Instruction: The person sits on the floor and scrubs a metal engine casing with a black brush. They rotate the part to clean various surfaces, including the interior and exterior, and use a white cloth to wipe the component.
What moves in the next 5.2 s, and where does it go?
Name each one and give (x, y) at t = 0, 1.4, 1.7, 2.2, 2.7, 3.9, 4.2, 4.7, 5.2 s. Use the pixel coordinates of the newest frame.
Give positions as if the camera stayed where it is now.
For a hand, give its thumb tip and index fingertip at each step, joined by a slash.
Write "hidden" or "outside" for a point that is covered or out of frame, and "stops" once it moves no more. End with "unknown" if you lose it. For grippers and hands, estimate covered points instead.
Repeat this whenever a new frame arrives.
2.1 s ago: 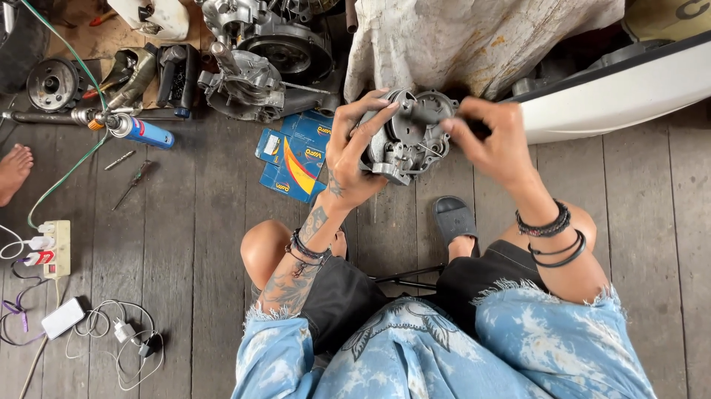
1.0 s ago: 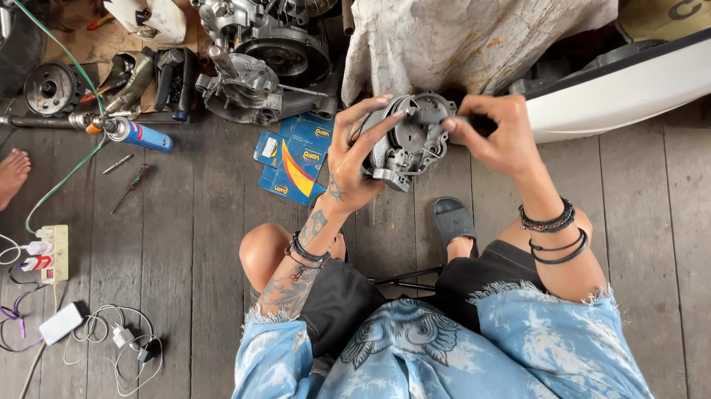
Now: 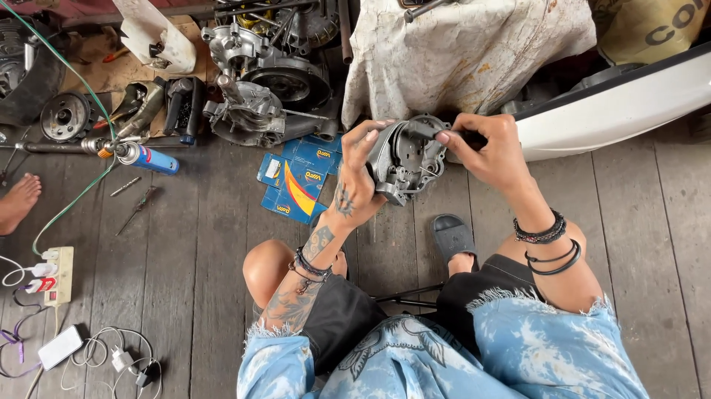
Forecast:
small metal engine casing with round plate: (398, 160) (375, 147) (388, 156) (376, 155) (364, 141) (382, 152) stops
black brush: (464, 137) (435, 149) (431, 165) (424, 168) (451, 123) (453, 156) (452, 155) (447, 151) (449, 141)
left hand: (379, 171)/(381, 129) (382, 160)/(379, 119) (403, 159)/(393, 125) (395, 154)/(385, 122) (365, 144)/(360, 119) (397, 179)/(389, 131) (398, 182)/(391, 136) (398, 185)/(389, 134) (397, 178)/(390, 136)
right hand: (440, 131)/(454, 150) (429, 149)/(429, 137) (421, 169)/(421, 165) (414, 172)/(415, 168) (440, 135)/(452, 131) (433, 155)/(443, 161) (431, 157)/(439, 158) (431, 153)/(440, 155) (439, 142)/(453, 139)

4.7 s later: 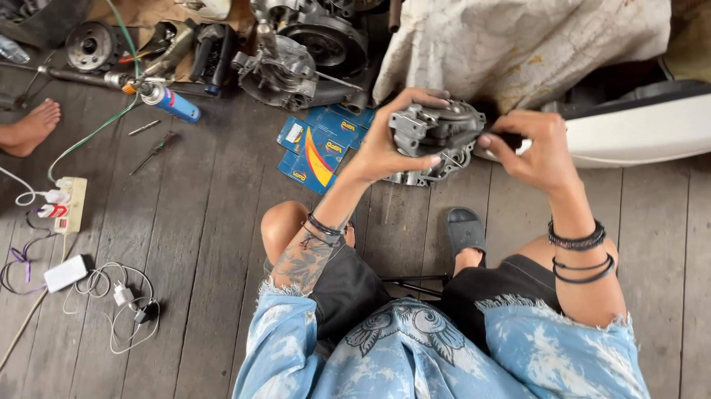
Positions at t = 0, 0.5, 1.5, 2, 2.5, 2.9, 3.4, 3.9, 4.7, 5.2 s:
small metal engine casing with round plate: (435, 127) (434, 127) (429, 117) (433, 113) (426, 109) (433, 108) (437, 112) (406, 101) (432, 115) (446, 122)
black brush: (494, 135) (497, 126) (538, 109) (490, 133) (502, 128) (490, 129) (493, 137) (543, 104) (466, 158) (466, 161)
left hand: (443, 161)/(443, 105) (441, 155)/(443, 109) (438, 147)/(439, 98) (420, 131)/(437, 102) (440, 137)/(418, 83) (441, 142)/(419, 78) (438, 154)/(417, 79) (382, 129)/(382, 63) (412, 137)/(429, 76) (431, 147)/(449, 90)
right hand: (477, 135)/(486, 139) (488, 125)/(501, 124) (507, 98)/(522, 106) (460, 139)/(488, 133) (455, 118)/(494, 129) (444, 121)/(484, 131) (444, 128)/(487, 138) (514, 97)/(561, 125) (438, 163)/(463, 151) (433, 164)/(456, 153)

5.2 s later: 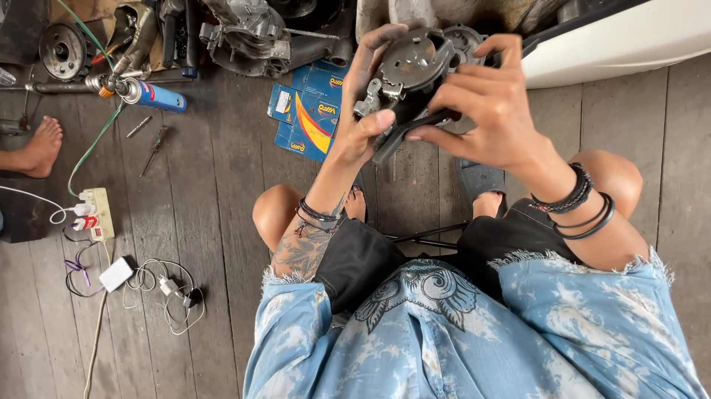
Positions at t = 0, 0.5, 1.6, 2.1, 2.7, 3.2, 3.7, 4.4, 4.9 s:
small metal engine casing with round plate: (405, 75) (404, 76) (362, 57) (353, 52) (356, 58) (387, 83) (409, 89) (360, 70) (389, 86)
black brush: (444, 113) (444, 111) (441, 99) (442, 100) (453, 90) (465, 103) (454, 113) (472, 63) (458, 114)
left hand: (389, 112)/(404, 31) (387, 114)/(397, 31) (338, 100)/(345, 19) (336, 96)/(334, 23) (325, 98)/(335, 18) (404, 131)/(375, 57) (433, 139)/(406, 70) (364, 128)/(337, 38) (405, 143)/(376, 55)
right hand: (406, 125)/(433, 105) (407, 120)/(430, 102) (418, 105)/(435, 106) (412, 107)/(426, 115) (427, 89)/(445, 101) (425, 104)/(455, 105) (426, 110)/(442, 105) (462, 63)/(482, 66) (428, 111)/(439, 105)

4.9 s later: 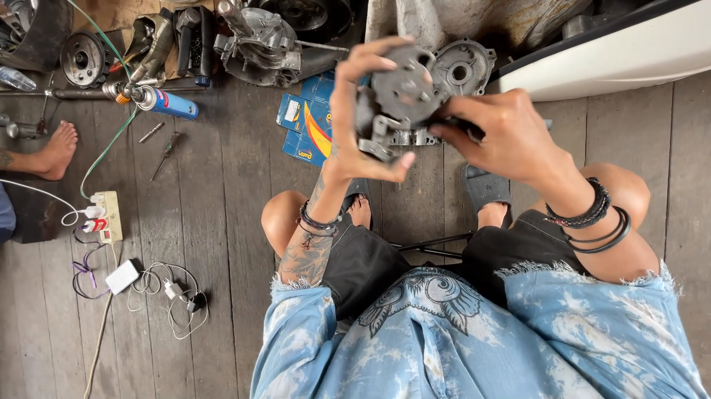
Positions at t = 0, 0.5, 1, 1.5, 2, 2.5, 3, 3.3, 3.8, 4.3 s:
small metal engine casing with round plate: (400, 98) (401, 101) (405, 101) (408, 104) (403, 100) (404, 104) (399, 103) (401, 99) (385, 82) (394, 96)
black brush: (464, 126) (466, 127) (452, 130) (455, 136) (446, 134) (453, 133) (467, 128) (466, 122) (473, 86) (525, 48)
left hand: (414, 152)/(388, 69) (390, 127)/(385, 65) (373, 110)/(379, 67) (358, 83)/(405, 72) (353, 70)/(380, 63) (346, 70)/(381, 62) (339, 65)/(371, 58) (334, 62)/(368, 40) (334, 61)/(368, 41) (341, 70)/(383, 52)
right hand: (435, 123)/(447, 117) (426, 134)/(450, 130) (419, 130)/(444, 127) (428, 133)/(453, 128) (423, 139)/(443, 133) (424, 134)/(446, 130) (431, 132)/(449, 127) (430, 123)/(447, 121) (459, 87)/(477, 79) (484, 67)/(512, 52)

